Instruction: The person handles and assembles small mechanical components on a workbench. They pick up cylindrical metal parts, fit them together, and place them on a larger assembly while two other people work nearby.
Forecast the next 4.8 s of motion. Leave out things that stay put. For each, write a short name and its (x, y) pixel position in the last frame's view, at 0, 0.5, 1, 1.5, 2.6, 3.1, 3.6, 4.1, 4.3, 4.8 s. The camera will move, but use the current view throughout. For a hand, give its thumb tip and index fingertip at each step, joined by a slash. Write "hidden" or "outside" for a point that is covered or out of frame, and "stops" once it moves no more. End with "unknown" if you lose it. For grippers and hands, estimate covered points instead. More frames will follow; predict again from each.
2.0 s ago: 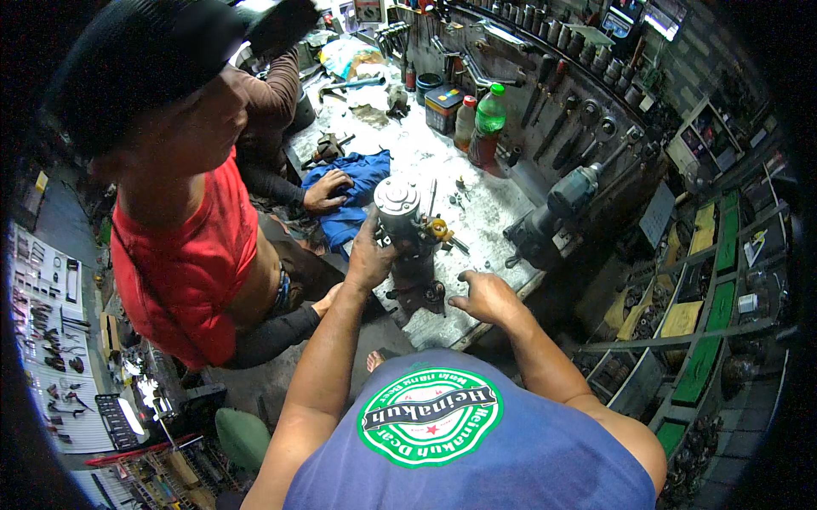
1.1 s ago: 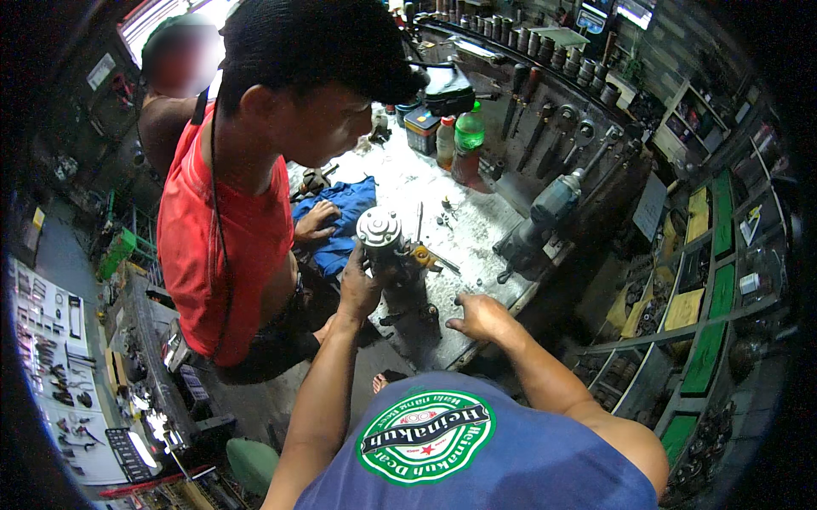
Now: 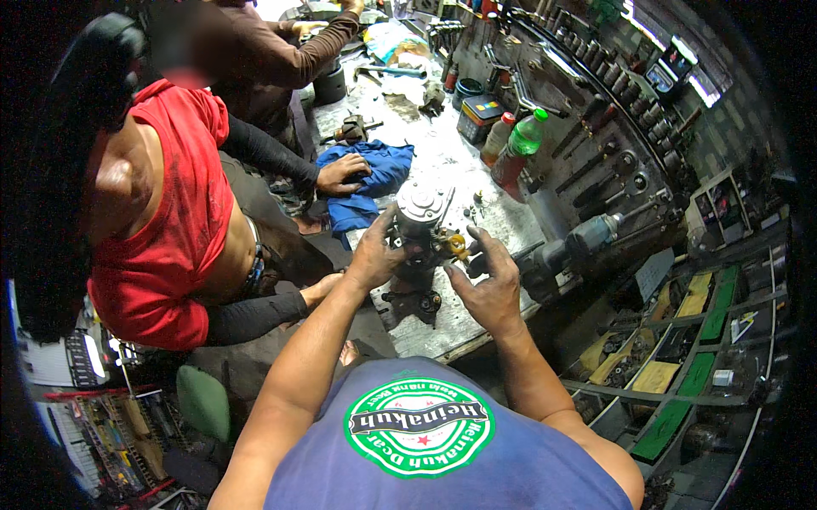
starter motor with silver end cap: (416, 236) (421, 238) (419, 237) (414, 235) (398, 228) (399, 230) (413, 233) stops
yellow brass contact piece: (456, 244) (460, 242) (456, 243) (456, 243) (456, 243) (456, 243) (456, 243) (456, 243) (454, 242) (478, 231)
left hand: (418, 250)/(398, 201) (421, 247)/(402, 199) (422, 248)/(399, 200) (416, 250)/(394, 205) (384, 257)/(379, 229) (407, 243)/(395, 206) (414, 247)/(392, 199) stops
right hand: (450, 268)/(470, 228) (459, 255)/(468, 233) (461, 259)/(479, 238) (447, 316)/(455, 312) (445, 311)/(452, 310) (421, 277)/(480, 229) (457, 274)/(476, 239) (448, 274)/(486, 228) (429, 263)/(459, 217) (455, 243)/(476, 212)

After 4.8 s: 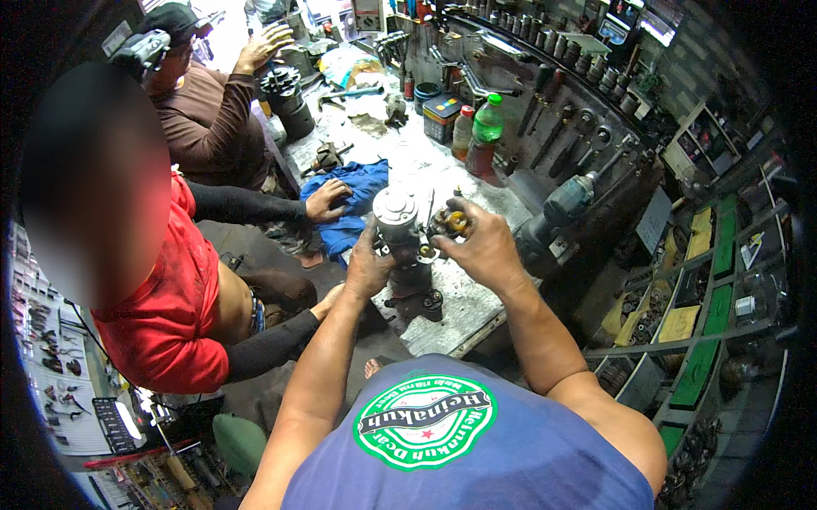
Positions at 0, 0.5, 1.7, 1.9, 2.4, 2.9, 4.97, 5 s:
yellow brass contact piece: (456, 222) (481, 239) (488, 244) (488, 244) (484, 236) (479, 228) (434, 232) (434, 232)
round black solenoid cap: (433, 301) (433, 301) (427, 238) (425, 240) (475, 247) stops
right hand: (437, 239)/(451, 205) (469, 247)/(484, 227) (423, 260)/(429, 220) (430, 263)/(438, 221) (479, 249)/(481, 233) (473, 234)/(478, 222) (451, 311)/(477, 277) (451, 313)/(477, 278)

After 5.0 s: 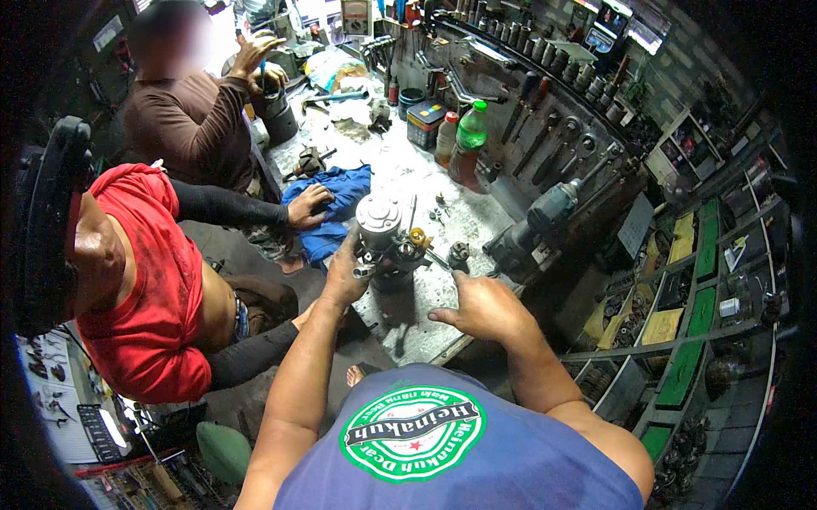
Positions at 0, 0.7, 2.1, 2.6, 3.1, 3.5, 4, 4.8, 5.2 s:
right hand: (434, 315)/(460, 281) (452, 299)/(473, 260) (438, 319)/(462, 297) (443, 332)/(459, 326) (445, 323)/(459, 325) (440, 326)/(461, 328) (431, 325)/(447, 325) stops

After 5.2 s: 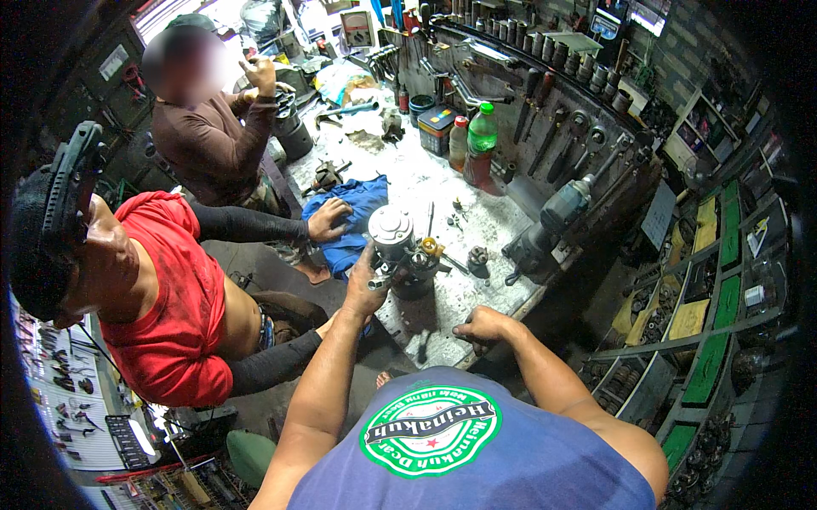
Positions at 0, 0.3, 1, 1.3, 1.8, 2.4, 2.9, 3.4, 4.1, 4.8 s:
left hand: (406, 273)/(379, 235) (406, 271)/(379, 234) (412, 271)/(393, 244) (413, 272)/(395, 240) (396, 294)/(369, 254) (369, 342)/(349, 322) (378, 355)/(361, 336) (378, 385)/(364, 371) (360, 418)/(346, 411) (357, 419)/(343, 412)
right hand: (452, 332)/(472, 336) (446, 330)/(459, 319) (421, 281)/(433, 258) (418, 283)/(434, 259) (444, 278)/(466, 237) (481, 237)/(491, 217) (481, 278)/(493, 253) (479, 275)/(495, 246) (432, 289)/(474, 205) (485, 269)/(498, 233)

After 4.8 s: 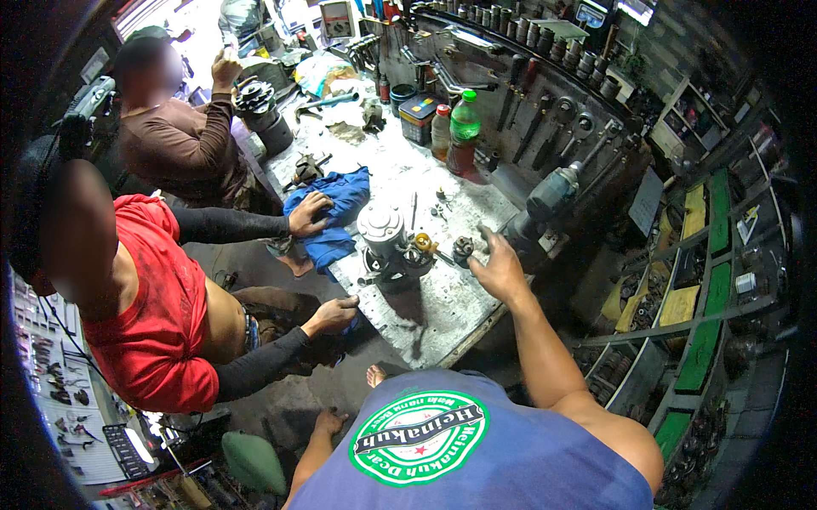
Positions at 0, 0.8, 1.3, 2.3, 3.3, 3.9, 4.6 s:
round black solenoid cap: (463, 249) (463, 249) (463, 249) (463, 249) (449, 262) (443, 268) (442, 273)
left hand: (349, 415)/(334, 408) (356, 409)/(341, 402) (370, 398)/(354, 393) (360, 414)/(347, 411) (393, 411)/(378, 408) (393, 403)/(377, 400) (389, 404)/(374, 401)
right hand: (470, 260)/(484, 222) (455, 252)/(488, 202) (475, 263)/(490, 221) (467, 263)/(483, 231) (447, 277)/(449, 245) (440, 285)/(443, 252) (440, 289)/(443, 256)

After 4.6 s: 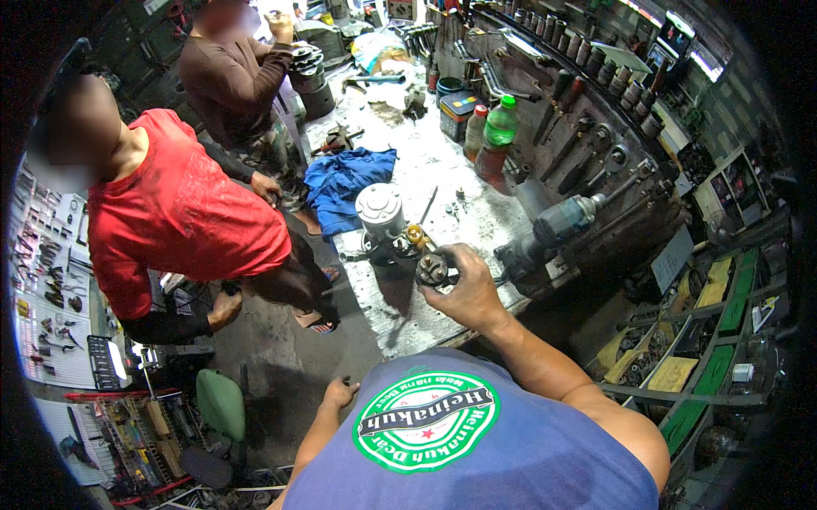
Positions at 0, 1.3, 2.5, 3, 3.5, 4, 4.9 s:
starter motor with silver end cap: (384, 229) (384, 229) (384, 229) (384, 229) (384, 229) (378, 217) (357, 226)
yellow brass contact piece: (414, 235) (414, 235) (459, 248) (464, 241) (470, 233) stops
round black solenoid cap: (433, 270) (476, 237) hidden (475, 240) stops
cylindrical metal solenoid body: (406, 247) (406, 247) (406, 247) (406, 247) (421, 241) (453, 246) (537, 320)
left hand: (359, 384)/(347, 377) (357, 393)/(344, 387) (364, 398)/(350, 395) (353, 389)/(341, 384) (340, 375)/(331, 370) (374, 185)/(370, 163) (279, 223)/(289, 215)
right hand: (426, 286)/(438, 254) (466, 244)/(482, 226) (453, 256)/(455, 237) (418, 280)/(438, 228) (410, 261)/(425, 219) (430, 265)/(451, 224) (518, 329)/(531, 308)

